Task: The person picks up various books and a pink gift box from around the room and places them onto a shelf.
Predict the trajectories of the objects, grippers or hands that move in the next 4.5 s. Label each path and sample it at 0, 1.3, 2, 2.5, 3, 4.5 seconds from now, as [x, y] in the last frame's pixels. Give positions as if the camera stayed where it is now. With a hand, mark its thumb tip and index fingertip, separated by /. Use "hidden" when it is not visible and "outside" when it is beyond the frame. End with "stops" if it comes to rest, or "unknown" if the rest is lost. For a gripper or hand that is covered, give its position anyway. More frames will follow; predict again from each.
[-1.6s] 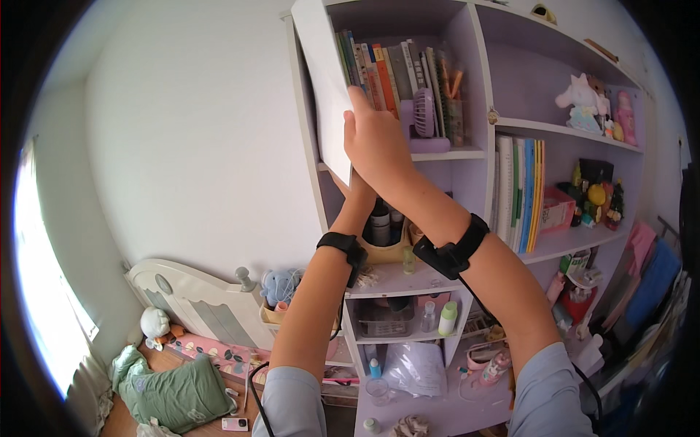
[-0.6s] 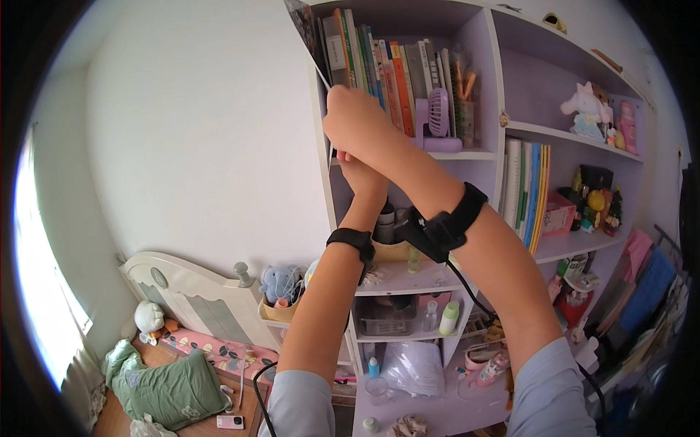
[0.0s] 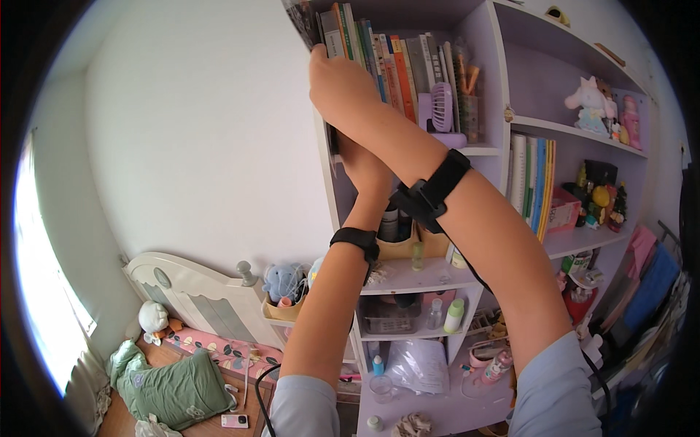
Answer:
thin white-covered book: [310, 39] [327, 102] [316, 73] [323, 73] stops
left hand: [384, 135]/[358, 122] [370, 139]/[340, 112] [329, 144]/[327, 150] [332, 138]/[324, 136] [327, 113]/[323, 118] [329, 147]/[319, 117]
right hand: [323, 78]/[329, 59] [325, 75]/[329, 74] [330, 125]/[338, 128] [338, 133]/[342, 137] [402, 247]/[400, 244] [480, 406]/[477, 401]

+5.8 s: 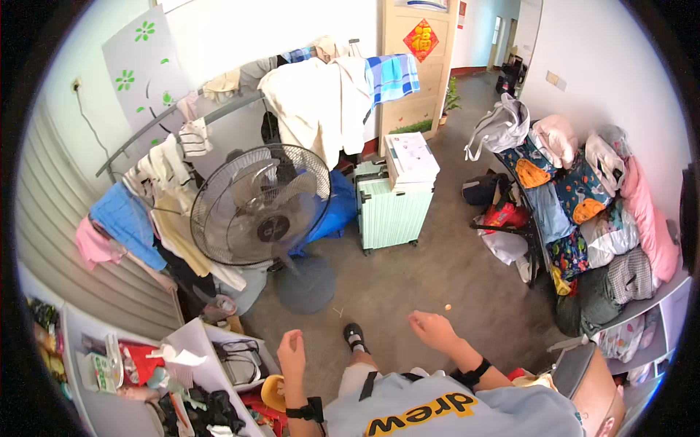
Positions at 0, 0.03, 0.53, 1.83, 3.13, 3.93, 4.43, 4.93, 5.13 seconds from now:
left hand: [299, 338]/[299, 333] [299, 331]/[298, 326] [334, 246]/[334, 242] [396, 192]/[387, 193] [407, 186]/[395, 184] [403, 171]/[390, 180] [419, 166]/[404, 173] [393, 181]/[380, 187] [395, 178]/[385, 185]
right hand: [416, 320]/[414, 318] [413, 314]/[413, 312] [405, 255]/[403, 248] [431, 180]/[436, 172] [431, 177]/[441, 180] [425, 173]/[425, 181] [429, 173]/[427, 181] [416, 172]/[423, 174] [417, 175]/[424, 173]

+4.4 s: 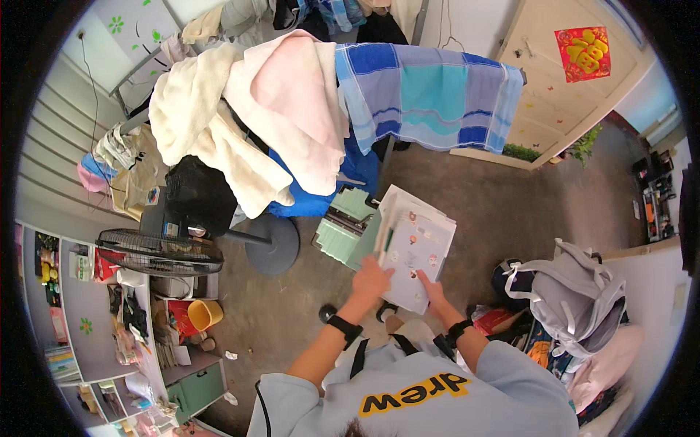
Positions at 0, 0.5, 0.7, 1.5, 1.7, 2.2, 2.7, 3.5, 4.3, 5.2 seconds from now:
stack of books with sticker-covered top: [416, 247] [400, 240] [401, 240] [410, 242] [424, 250] [385, 274] [247, 349] [115, 401] hidden [118, 399]
left hand: [393, 272]/[372, 261] [363, 250]/[347, 242] [366, 251]/[357, 243] [389, 263]/[369, 259] [411, 279]/[388, 270] [376, 311]/[355, 298] [260, 367]/[266, 356] [138, 412]/[142, 413] unknown
right hand: [419, 273]/[416, 274] [403, 260]/[422, 261] [406, 261]/[426, 258] [422, 261]/[422, 263] [438, 265]/[434, 267] [411, 288]/[415, 281] [279, 335]/[287, 329] [127, 382]/[126, 374] unknown

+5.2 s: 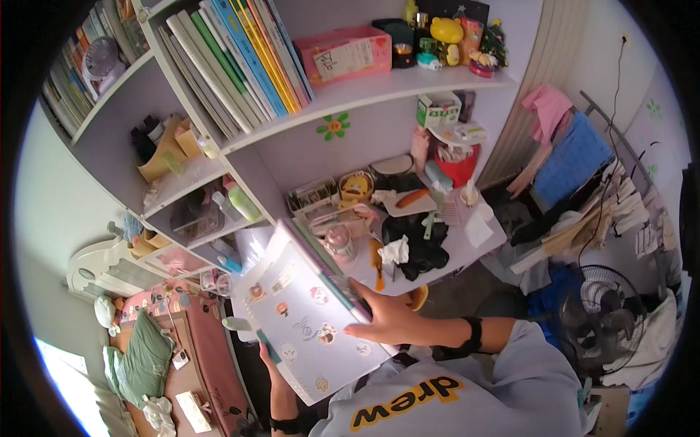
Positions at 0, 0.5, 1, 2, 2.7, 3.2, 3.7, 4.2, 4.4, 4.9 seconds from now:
stack of books with sticker-covered top: [310, 317] [289, 366] [328, 373] [341, 312] [343, 304] [327, 303] [301, 302] [301, 302] hidden hidden
beige cleaning cloth: [276, 322] [276, 322] [276, 322] [276, 322] [281, 319] [275, 324] [266, 239] outside hidden [192, 2]
left hand: [260, 341]/[288, 323] [268, 390]/[273, 375] [310, 389]/[305, 383] [323, 320]/[325, 321] [289, 326]/[266, 316] [274, 334]/[262, 322] [261, 266]/[243, 235] [205, 86]/[183, 80] [201, 92]/[185, 88] [199, 92]/[186, 84]
right hand: [351, 331]/[355, 279] [323, 369]/[313, 327] [347, 369]/[349, 359] [357, 315]/[365, 307] [361, 305]/[371, 286] [347, 307]/[349, 283] [270, 275]/[255, 233] outside unknown

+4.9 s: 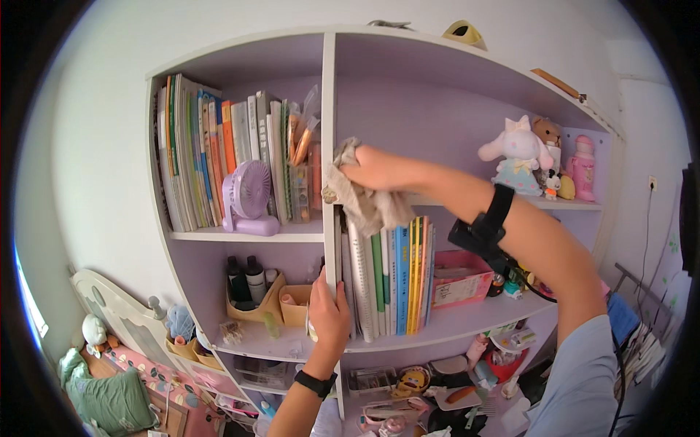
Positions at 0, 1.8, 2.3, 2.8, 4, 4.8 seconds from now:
beige cleaning cloth: [366, 194] [376, 198] [489, 196] [496, 177] [459, 175] [574, 258]
right hand: [338, 168]/[344, 176] [350, 185]/[362, 177] [467, 190]/[471, 179] [473, 169]/[473, 158] [465, 179]/[461, 174] [593, 232]/[575, 226]

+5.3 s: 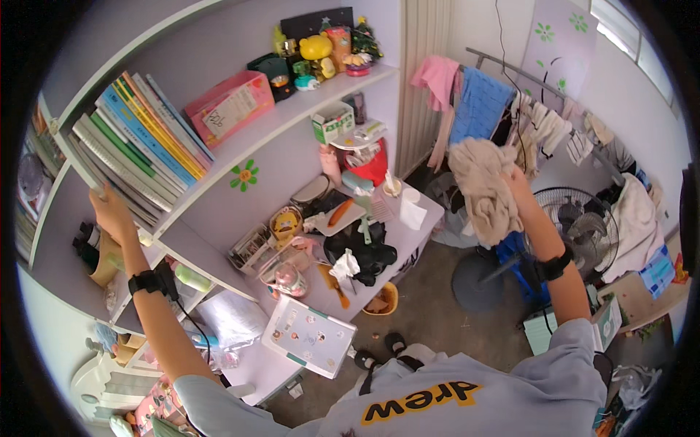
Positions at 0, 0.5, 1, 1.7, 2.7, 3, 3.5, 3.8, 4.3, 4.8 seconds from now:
stack of books with sticker-covered top: [310, 335] [310, 335] [310, 335] [310, 335] [306, 342] [286, 339] [151, 176] [122, 33] [96, 61] [84, 72]
beige cleaning cloth: [486, 188] [470, 260] [440, 206] [434, 210] [434, 210] [434, 210] [434, 210] [434, 210] [434, 210] hidden
left hand: [105, 183]/[97, 187] [152, 251]/[136, 240] [329, 413]/[316, 413] [345, 398]/[341, 403] [315, 361]/[313, 360] [303, 366]/[290, 362] [146, 256]/[128, 239] [68, 64]/[84, 69] unknown
right hand: [494, 170]/[486, 163] [470, 241]/[471, 238] [438, 201]/[443, 188] [431, 246]/[435, 235] [342, 346]/[346, 329] [338, 346]/[339, 323] [251, 206]/[259, 178] [184, 12]/[201, 24] outside/[154, 1] unknown

